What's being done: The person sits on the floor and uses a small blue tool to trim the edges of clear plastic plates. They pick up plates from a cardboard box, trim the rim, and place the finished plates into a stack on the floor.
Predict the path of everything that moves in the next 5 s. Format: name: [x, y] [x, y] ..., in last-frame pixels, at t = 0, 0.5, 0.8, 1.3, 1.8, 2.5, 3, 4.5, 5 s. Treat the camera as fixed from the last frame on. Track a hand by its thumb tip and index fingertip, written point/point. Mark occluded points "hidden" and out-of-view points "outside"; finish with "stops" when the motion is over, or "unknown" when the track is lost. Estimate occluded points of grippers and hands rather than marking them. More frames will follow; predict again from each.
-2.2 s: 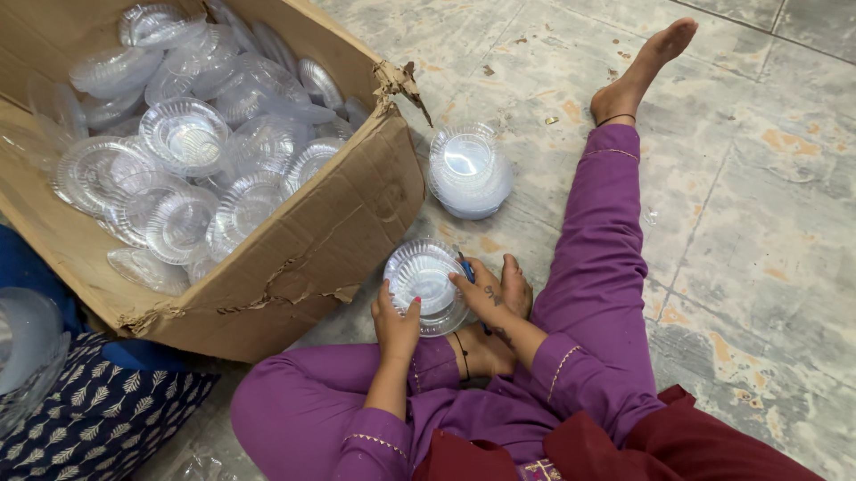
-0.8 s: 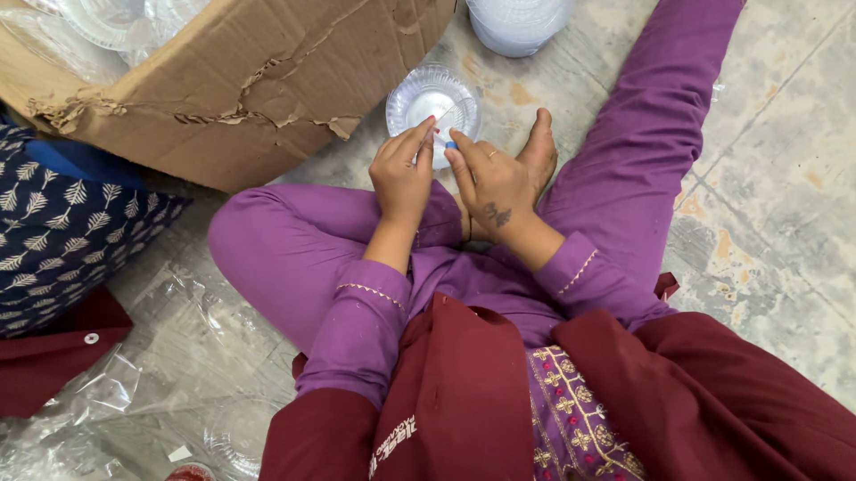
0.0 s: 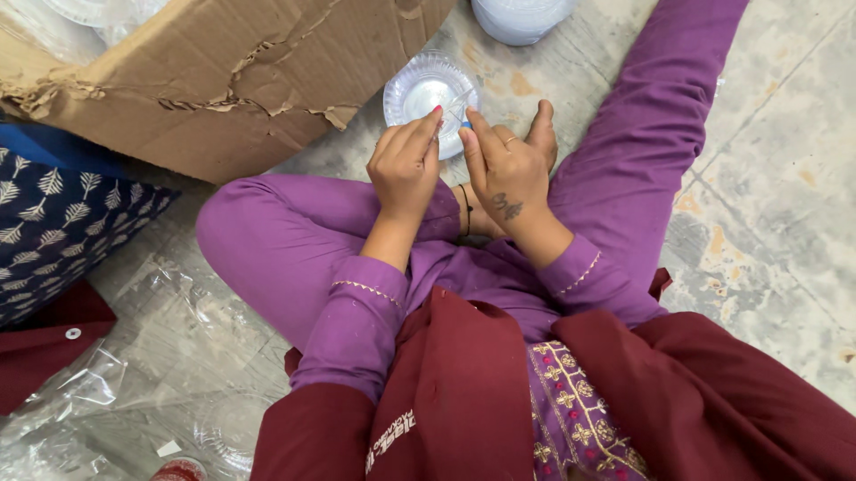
small blue trimming knife: [465, 124] [479, 106] [468, 125] [523, 120] [526, 110] [524, 152] [522, 165] [520, 171] [521, 163]
clear plastic plate: [445, 131] [447, 136] [447, 137] [459, 149] [452, 130] [470, 205] [470, 204] [457, 196] [463, 197]
left hand: [431, 133]/[437, 109] [431, 141]/[437, 116] [434, 141]/[441, 117] [425, 127]/[401, 99] [434, 124]/[444, 111] [476, 168]/[460, 172] [477, 166]/[458, 177] [459, 157]/[437, 172] [466, 163]/[447, 176]
right hand: [475, 125]/[479, 102] [480, 128]/[479, 112] [476, 131]/[476, 112] [534, 99]/[494, 106] [522, 107]/[515, 96] [558, 217]/[520, 161] [542, 215]/[520, 170] [512, 193]/[524, 187] [538, 223]/[516, 165]

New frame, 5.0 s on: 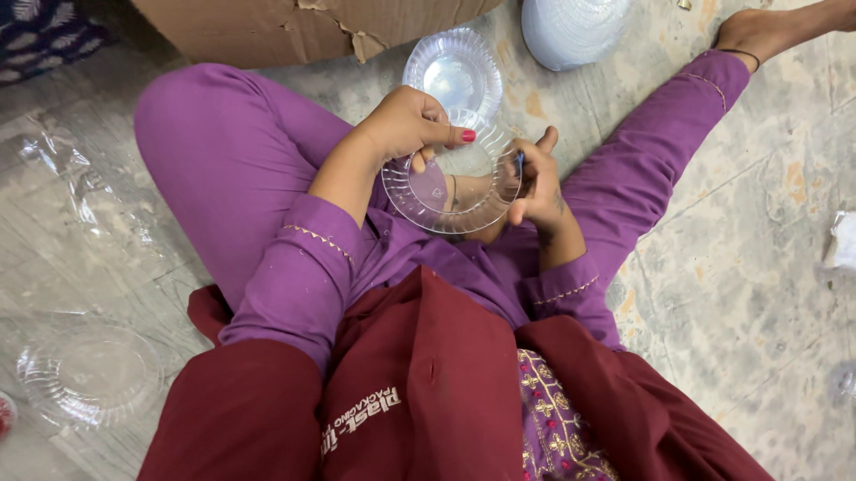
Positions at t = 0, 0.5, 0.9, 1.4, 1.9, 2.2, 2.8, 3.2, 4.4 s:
small blue trimming knife: [519, 160] [510, 171] [509, 168] [506, 164] [486, 155] [487, 155] [486, 160] [479, 161] [507, 151]
clear plastic plate: [452, 172] [442, 170] [444, 171] [440, 163] [422, 149] [420, 156] [425, 154] [423, 130] [435, 147]
left hand: [470, 139]/[443, 145] [461, 136]/[429, 141] [463, 140]/[431, 143] [450, 131]/[418, 136] [428, 108]/[405, 120] [425, 115]/[401, 124] [428, 104]/[403, 117] [414, 83]/[393, 97] [419, 90]/[425, 79]
right hand: [519, 222]/[507, 162] [499, 204]/[506, 184] [504, 208]/[507, 182] [503, 176]/[498, 179] [482, 160]/[468, 162] [455, 208]/[479, 161] [463, 193]/[481, 168] [449, 192]/[474, 168] [483, 153]/[490, 158]

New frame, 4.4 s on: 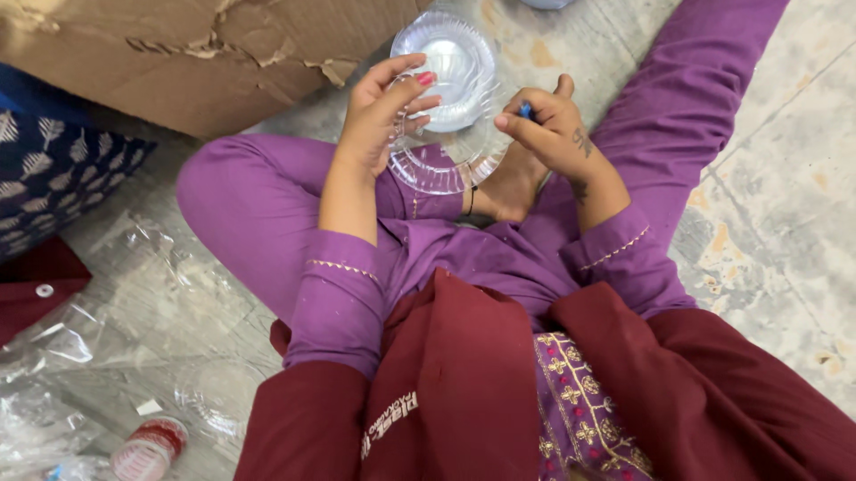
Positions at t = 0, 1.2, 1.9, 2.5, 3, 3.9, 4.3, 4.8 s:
small blue trimming knife: [526, 111] [506, 128] [474, 127] [456, 124] [487, 101] [557, 58] [524, 57] [486, 50]
clear plastic plate: [448, 131] [443, 113] [424, 104] [413, 95] [437, 70] outside outside outside
left hand: [414, 82]/[419, 67] [405, 65]/[409, 68] [384, 64]/[387, 65] [378, 69]/[381, 72] [421, 88]/[412, 76] [404, 92]/[348, 67] [402, 96]/[375, 86] [400, 99]/[381, 85]
right hand: [500, 121]/[510, 123] [468, 178]/[515, 132] [455, 142]/[476, 115] [434, 140]/[463, 124] [468, 111]/[478, 92] [547, 13]/[546, 30] [501, 20]/[506, 29] [465, 61]/[481, 41]

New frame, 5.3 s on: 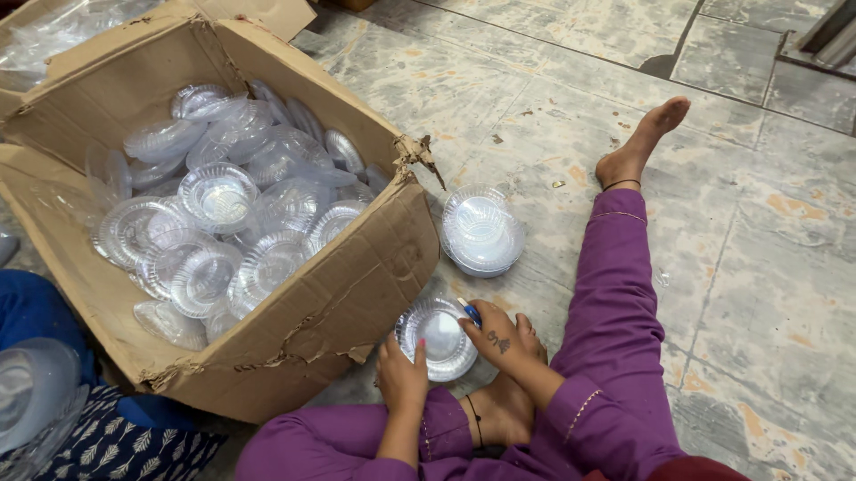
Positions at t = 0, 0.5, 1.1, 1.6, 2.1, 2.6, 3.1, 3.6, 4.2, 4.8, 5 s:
small blue trimming knife: [472, 313] [496, 324] [490, 318] [497, 293] [493, 345] [500, 342] [509, 310] [526, 339] [465, 353] stops
clear plastic plate: [436, 337] [443, 338] [467, 368] [451, 357] [469, 402] [467, 390] [456, 356] [474, 396] [450, 368] [455, 357] [456, 357]
left hand: [420, 344]/[394, 334] [411, 330]/[410, 317] [439, 348]/[441, 323] [428, 334]/[428, 328] [468, 356]/[470, 360] [454, 350]/[457, 352] [435, 327]/[434, 326] [475, 340]/[477, 341] [443, 344]/[441, 332] [452, 350]/[451, 339] [454, 351]/[453, 342]
right hand: [461, 321]/[470, 305] [475, 322]/[468, 305] [472, 328]/[460, 318] [495, 304]/[493, 293] [493, 333]/[492, 353] [498, 327]/[503, 349] [501, 319]/[499, 316] [506, 337]/[500, 332] [476, 364]/[472, 344] stops

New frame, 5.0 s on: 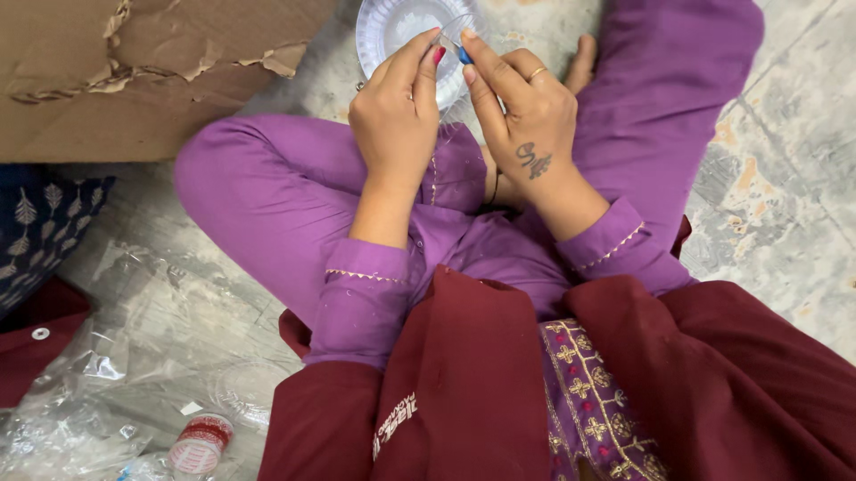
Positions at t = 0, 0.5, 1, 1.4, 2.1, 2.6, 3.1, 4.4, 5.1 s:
small blue trimming knife: [463, 55] [469, 49] [472, 46] [545, 60] hidden hidden hidden hidden hidden
clear plastic plate: [447, 69] [449, 65] [449, 66] [431, 79] [440, 75] [438, 79] [432, 73] [461, 140] [453, 216]
left hand: [434, 50]/[433, 32] [437, 51]/[436, 33] [435, 55]/[435, 33] [400, 45]/[401, 23] [422, 58]/[421, 39] [417, 60]/[416, 48] [404, 56]/[403, 33] [453, 80]/[445, 83] [481, 173]/[470, 165]
right hand: [471, 72]/[468, 35] [481, 68]/[473, 29] [488, 61]/[479, 29] [512, 41]/[522, 68] [487, 54]/[488, 62] [493, 52]/[504, 78] [505, 48]/[519, 78] [506, 64]/[498, 77] [472, 128]/[473, 152]

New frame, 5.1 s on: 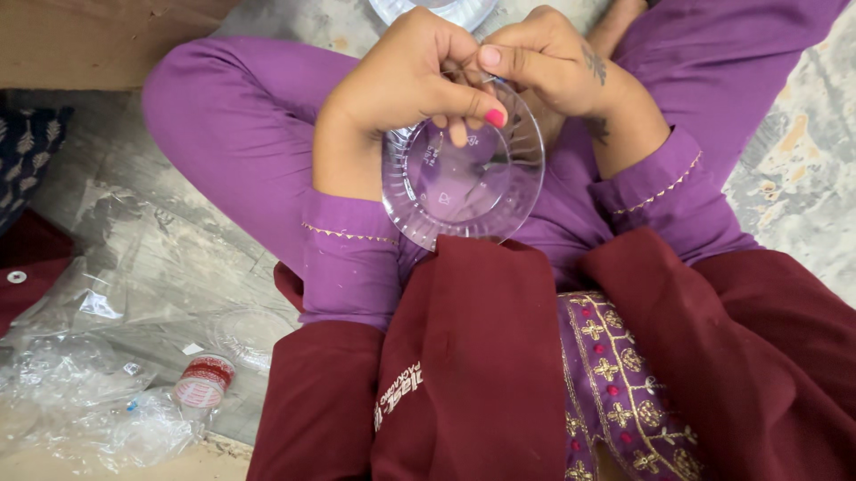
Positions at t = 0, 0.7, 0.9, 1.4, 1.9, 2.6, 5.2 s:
small blue trimming knife: hidden [519, 70] [505, 60] [535, 52] [527, 45] [535, 34] outside
clear plastic plate: [463, 163] [451, 138] [454, 145] [449, 109] [459, 119] [456, 102] hidden
left hand: [499, 113]/[487, 103] [479, 74]/[466, 66] [483, 81]/[469, 75] [462, 22]/[454, 30] [483, 42]/[471, 40] [470, 15]/[456, 28] unknown
right hand: [492, 56]/[490, 87] [513, 33]/[516, 72] [516, 31]/[521, 72] [550, 11]/[528, 56] [561, 116]/[524, 59] [544, 61]/[542, 54] outside

